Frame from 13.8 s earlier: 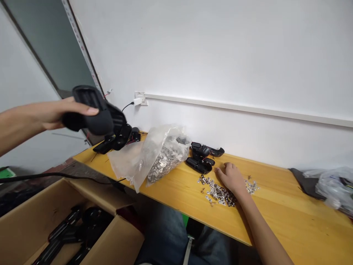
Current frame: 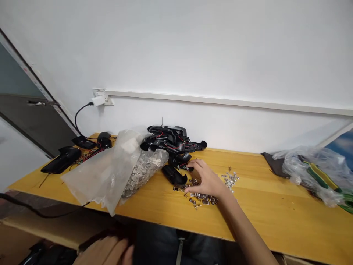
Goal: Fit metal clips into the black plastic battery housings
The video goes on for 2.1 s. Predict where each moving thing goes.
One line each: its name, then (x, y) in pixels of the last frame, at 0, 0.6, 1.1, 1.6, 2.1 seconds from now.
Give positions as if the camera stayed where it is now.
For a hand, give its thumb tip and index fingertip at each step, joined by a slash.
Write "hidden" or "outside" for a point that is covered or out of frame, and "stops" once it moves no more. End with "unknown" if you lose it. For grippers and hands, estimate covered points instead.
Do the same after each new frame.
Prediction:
black plastic battery housing: (174, 174) (190, 158) (200, 150) (201, 154) (190, 160)
right hand: (183, 193)/(184, 169) (196, 162)/(196, 157) (213, 146)/(213, 138) (220, 152)/(220, 150) (183, 195)/(184, 192)

